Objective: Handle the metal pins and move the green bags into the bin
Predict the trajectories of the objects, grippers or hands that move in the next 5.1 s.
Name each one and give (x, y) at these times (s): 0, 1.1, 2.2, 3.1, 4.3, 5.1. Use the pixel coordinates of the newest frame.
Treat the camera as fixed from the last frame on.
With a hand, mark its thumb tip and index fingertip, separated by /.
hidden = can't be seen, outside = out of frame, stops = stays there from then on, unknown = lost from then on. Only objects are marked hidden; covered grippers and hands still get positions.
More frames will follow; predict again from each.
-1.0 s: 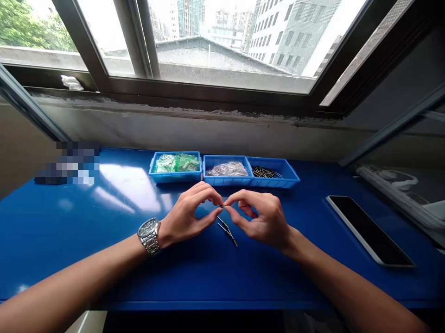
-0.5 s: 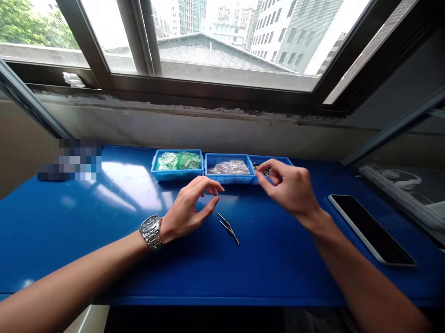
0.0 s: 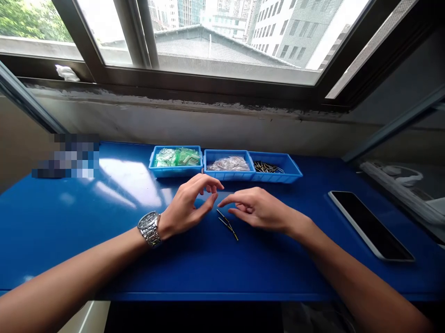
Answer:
thin metal pin: (222, 216) (222, 199) stops
right hand: (231, 211)/(221, 208) (231, 202)/(229, 201) (225, 202)/(224, 200) stops

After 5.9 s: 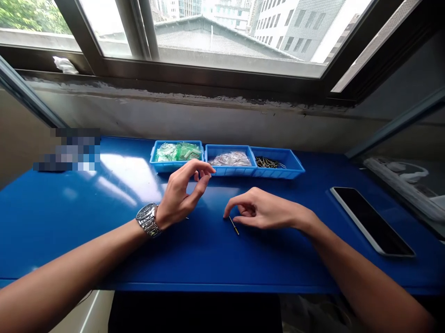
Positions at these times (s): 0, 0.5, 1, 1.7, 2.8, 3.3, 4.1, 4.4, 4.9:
thin metal pin: (234, 226) (228, 218) (225, 195) (226, 194) (225, 199) (224, 193) stops
left hand: (210, 176)/(215, 174) (212, 178)/(217, 175) (222, 195)/(223, 193) (223, 197)/(223, 195) (226, 200)/(226, 199) (222, 194)/(224, 192) stops
right hand: (236, 220)/(228, 221) (236, 216)/(236, 218) (230, 198)/(230, 198) (229, 198)/(228, 197) (227, 202)/(228, 202) (227, 196)/(225, 195) (227, 199)/(226, 197) (231, 194)/(230, 193) (229, 197)/(227, 195)

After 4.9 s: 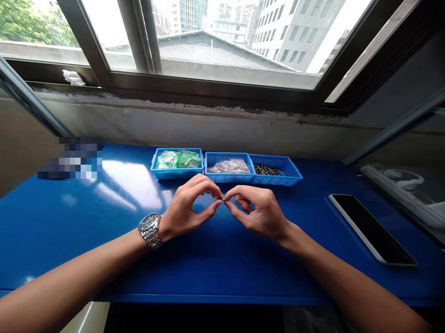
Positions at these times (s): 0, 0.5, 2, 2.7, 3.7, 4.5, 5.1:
thin metal pin: (223, 200) (264, 168) hidden hidden hidden hidden hidden
thin metal pin: hidden (183, 225) (210, 212) (220, 196) (222, 196) (220, 199) (224, 200)
left hand: (220, 201)/(222, 200) (200, 175)/(208, 175) (210, 184)/(213, 188) (219, 196)/(216, 196) (220, 198)/(220, 196) (219, 199)/(222, 198) (221, 201)/(221, 200)
right hand: (228, 204)/(226, 203) (266, 167)/(267, 164) (219, 210)/(219, 211) (226, 199)/(224, 199) (227, 199)/(227, 199) (224, 204)/(223, 202) (228, 202)/(228, 200)

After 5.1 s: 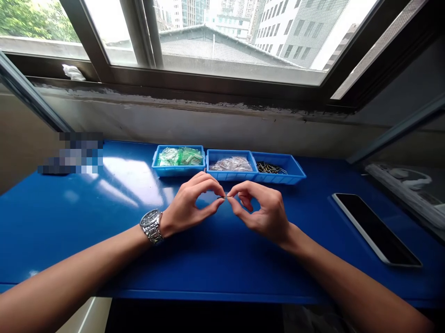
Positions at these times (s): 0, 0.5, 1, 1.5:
thin metal pin: (226, 197) (225, 194) (226, 195) (269, 155)
left hand: (223, 198)/(223, 198) (222, 195)/(222, 195) (222, 197)/(224, 196) (216, 190)/(221, 186)
right hand: (230, 199)/(230, 198) (230, 198)/(229, 197) (230, 200)/(229, 199) (273, 162)/(272, 161)

